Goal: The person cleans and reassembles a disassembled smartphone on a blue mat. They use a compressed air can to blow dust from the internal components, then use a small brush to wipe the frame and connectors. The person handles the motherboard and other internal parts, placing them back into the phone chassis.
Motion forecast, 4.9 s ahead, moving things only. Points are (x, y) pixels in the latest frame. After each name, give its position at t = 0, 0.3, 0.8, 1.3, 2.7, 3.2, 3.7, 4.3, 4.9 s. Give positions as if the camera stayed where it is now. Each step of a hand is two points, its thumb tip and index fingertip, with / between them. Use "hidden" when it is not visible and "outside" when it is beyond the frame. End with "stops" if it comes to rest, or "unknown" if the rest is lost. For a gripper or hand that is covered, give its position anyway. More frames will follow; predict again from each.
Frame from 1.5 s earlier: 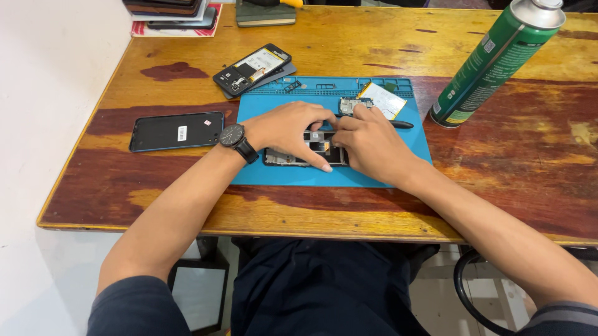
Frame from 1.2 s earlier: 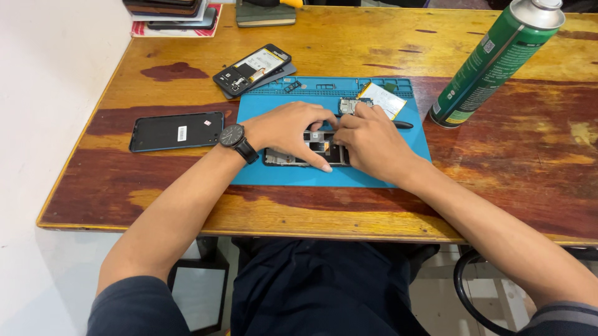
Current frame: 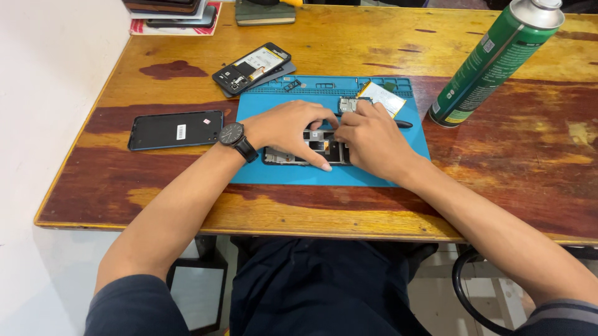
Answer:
left hand: (323, 174)/(331, 131) (324, 174)/(330, 132) (323, 173)/(330, 131) (322, 172)/(330, 131) (333, 160)/(334, 131) (339, 136)/(335, 129) (326, 156)/(329, 142) (323, 156)/(322, 143) (328, 160)/(334, 156)
right hand: (348, 145)/(338, 141) (346, 141)/(339, 141) (346, 145)/(336, 144) (347, 146)/(339, 143) (349, 132)/(345, 129) (350, 130)/(344, 122) (356, 126)/(351, 118) stops

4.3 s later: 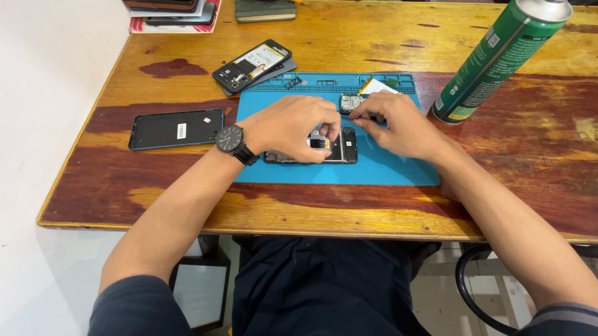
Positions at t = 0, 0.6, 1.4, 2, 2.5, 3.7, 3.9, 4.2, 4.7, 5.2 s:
left hand: (325, 153)/(324, 140) (330, 157)/(336, 153) (329, 118)/(312, 116) (330, 168)/(332, 150) (325, 134)/(320, 126) (328, 160)/(325, 142) (328, 160)/(319, 144) (326, 157)/(321, 137) (324, 158)/(317, 133) (325, 165)/(323, 125)
right hand: (357, 123)/(353, 117) (356, 125)/(353, 119) (355, 127)/(350, 121) (355, 127)/(349, 122) (354, 129)/(343, 117) (354, 130)/(344, 121) (352, 133)/(347, 122) (344, 134)/(339, 129) (340, 132)/(336, 126) (339, 131)/(335, 128)

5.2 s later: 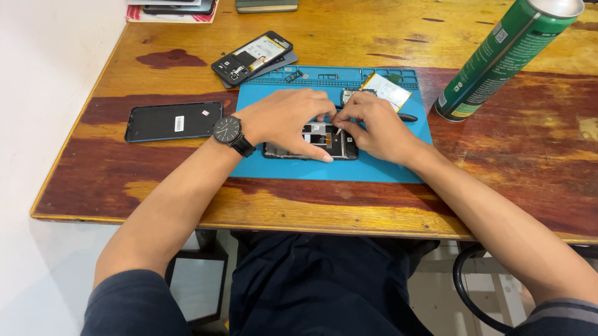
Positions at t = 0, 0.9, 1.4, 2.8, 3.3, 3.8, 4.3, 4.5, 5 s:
left hand: (326, 161)/(324, 121) (329, 164)/(326, 122) (330, 161)/(334, 128) (336, 128)/(331, 125) (328, 143)/(330, 128) (330, 150)/(331, 125) stops
right hand: (341, 127)/(336, 124) (342, 128)/(335, 124) (342, 128)/(347, 122) (342, 123)/(348, 122) (340, 123)/(345, 127) stops

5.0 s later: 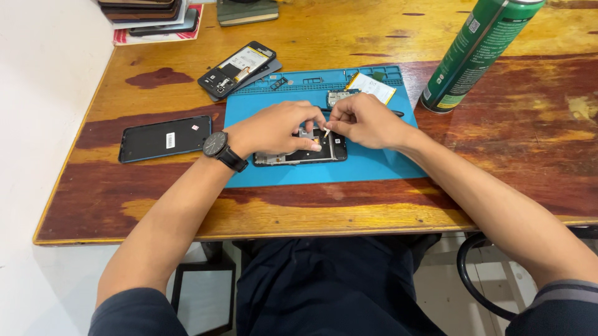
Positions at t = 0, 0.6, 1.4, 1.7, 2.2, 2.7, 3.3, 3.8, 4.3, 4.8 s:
right hand: (328, 127)/(333, 129) (330, 127)/(335, 129) (327, 134)/(332, 135) (326, 128)/(331, 130) (325, 129)/(330, 132) (321, 130)/(328, 134) (322, 132)/(326, 134) (322, 135)/(324, 134) (321, 129)/(322, 128) (320, 130)/(321, 128)

